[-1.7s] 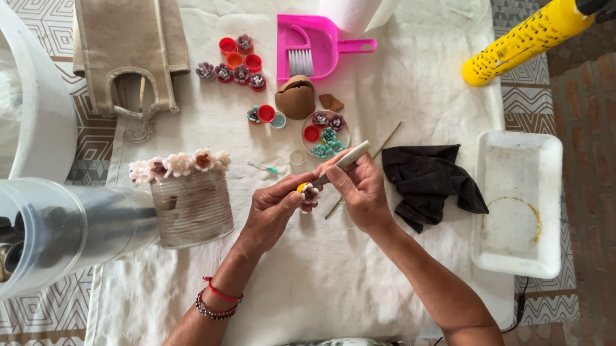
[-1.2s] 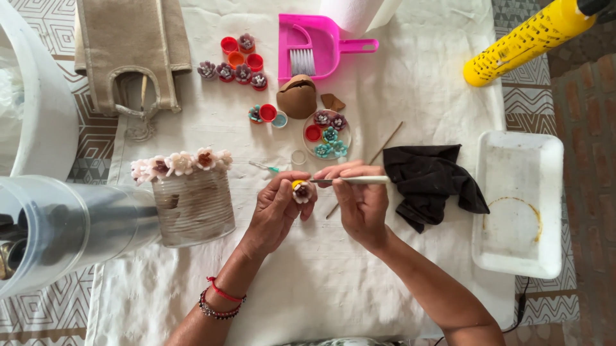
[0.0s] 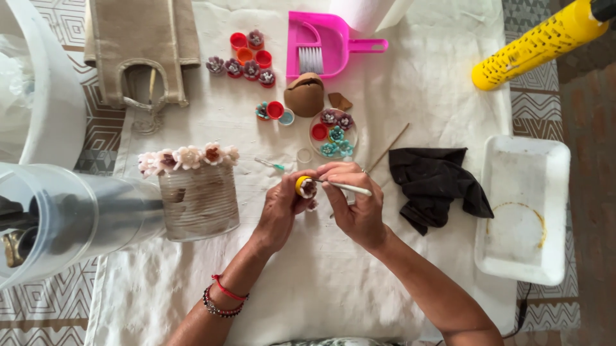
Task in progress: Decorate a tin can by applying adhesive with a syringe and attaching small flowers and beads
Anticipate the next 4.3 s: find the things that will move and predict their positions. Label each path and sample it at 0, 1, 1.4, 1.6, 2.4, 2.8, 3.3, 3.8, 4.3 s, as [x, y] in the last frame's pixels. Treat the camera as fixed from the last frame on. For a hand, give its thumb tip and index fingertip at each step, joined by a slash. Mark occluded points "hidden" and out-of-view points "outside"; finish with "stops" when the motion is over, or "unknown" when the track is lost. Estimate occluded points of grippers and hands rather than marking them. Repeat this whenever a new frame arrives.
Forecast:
white-handled craft knife: [345, 186] [343, 185] [344, 181] [345, 181] [346, 184] [344, 179] [377, 183] [339, 207] hidden
small white and maroon flower: [308, 188] [305, 195] [305, 196] [305, 197] [307, 192] [307, 198] [307, 185] [314, 182] [320, 178]
left hand: [290, 175]/[316, 175] [290, 178]/[314, 181] [292, 177]/[318, 179] [293, 177]/[318, 179] [290, 177]/[318, 171] [292, 177]/[320, 173] [291, 176]/[314, 162] [303, 180]/[311, 161] [300, 178]/[310, 164]
right hand: [324, 182]/[328, 180] [324, 184]/[328, 184] [323, 183]/[327, 183] [324, 184]/[328, 183] [326, 181]/[330, 182] [325, 182]/[328, 181] [358, 176]/[353, 178] [307, 190]/[306, 171] [316, 187]/[319, 168]

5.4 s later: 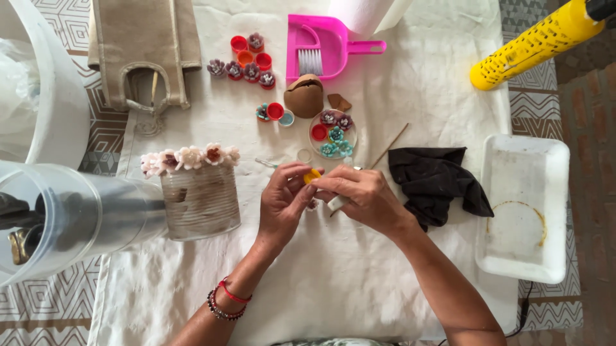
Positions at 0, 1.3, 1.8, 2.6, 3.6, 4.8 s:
painted tin can with flower rim: [199, 195] [199, 195] [199, 195] [215, 206] [244, 226] [243, 229]
white-handled craft knife: [338, 202] [317, 172] hidden hidden hidden hidden
yellow bottle cap: [312, 176] [374, 130] stops
left hand: [313, 185]/[311, 168] [274, 263]/[279, 246] [245, 229]/[168, 240] [252, 225]/[185, 227] [273, 251]/[206, 244] [272, 252]/[206, 246]
right hand: [319, 190]/[314, 183] [329, 179]/[316, 162] [272, 183]/[268, 154] [261, 192]/[247, 158] [275, 227]/[287, 217] [278, 221]/[289, 215]

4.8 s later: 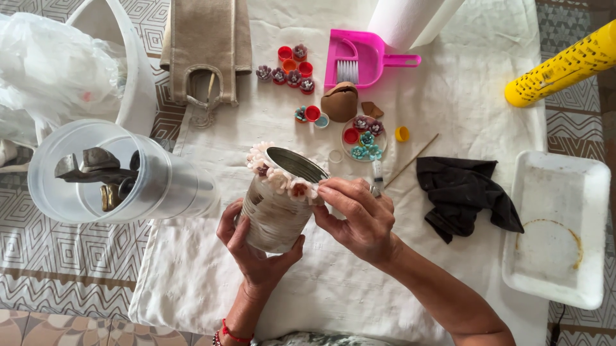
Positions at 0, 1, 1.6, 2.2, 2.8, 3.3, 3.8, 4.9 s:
clear plastic syringe: [377, 175] [377, 175] [377, 175] [377, 175] [446, 207] [316, 228] [313, 218] [317, 224]
left hand: [300, 233]/[245, 215] [300, 234]/[246, 212] [287, 239]/[235, 197] [281, 242]/[236, 189] [278, 242]/[229, 192] [274, 246]/[234, 198] stops
right hand: [310, 197]/[322, 190] [310, 208]/[363, 163] [393, 193]/[379, 192] [383, 202]/[373, 201] [426, 208]/[428, 207] outside/[307, 307] [320, 338]/[312, 301] [325, 340]/[320, 304]

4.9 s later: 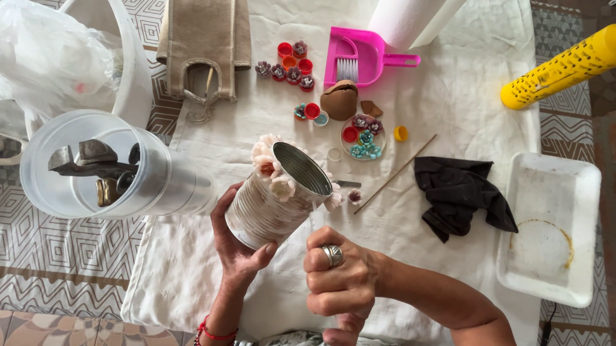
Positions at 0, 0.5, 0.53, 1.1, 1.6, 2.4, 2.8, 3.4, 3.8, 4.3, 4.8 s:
painted tin can with flower rim: [276, 197] [277, 197] [277, 198] [264, 192] [266, 189] [274, 196] stops
small white and maroon flower: [354, 196] [354, 196] [354, 196] [354, 196] [357, 198] [322, 210] [308, 200] stops
left hand: [272, 246]/[234, 193] [272, 246]/[234, 193] [272, 245]/[234, 193] [268, 239]/[213, 194] [273, 238]/[217, 193] [282, 238]/[229, 191] [275, 240]/[232, 195] [276, 239]/[233, 194] stops
right hand: [328, 337]/[321, 302] [334, 345]/[320, 303] outside/[317, 304] [352, 243]/[364, 239] [358, 207]/[359, 199] [324, 218]/[328, 224] [313, 209]/[315, 206] [317, 201]/[318, 198] [303, 221]/[324, 197] [308, 199]/[316, 196] [309, 202]/[318, 200]

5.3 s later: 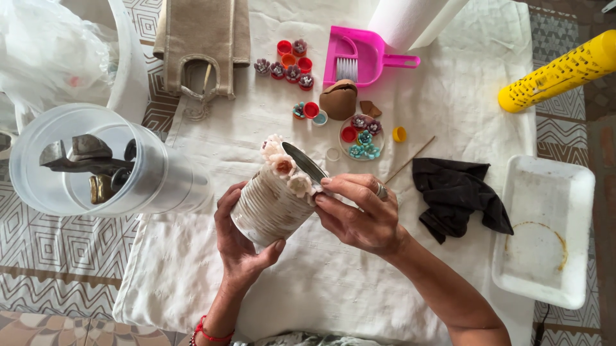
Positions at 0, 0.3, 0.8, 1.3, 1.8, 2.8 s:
small white and maroon flower: [315, 195] [319, 197] [306, 189] [308, 192] [313, 201] [299, 193]
clear plastic syringe: hidden hidden hidden [394, 202] [338, 241] hidden
left hand: [280, 240]/[238, 193] [281, 239]/[238, 194] [276, 238]/[223, 188] [272, 239]/[231, 187] [275, 243]/[246, 190] [267, 241]/[230, 191]
right hand: [314, 204]/[320, 200] [326, 224]/[328, 204] [387, 219]/[376, 215] [380, 241]/[373, 234] outside/[316, 316] [346, 284]/[354, 264]

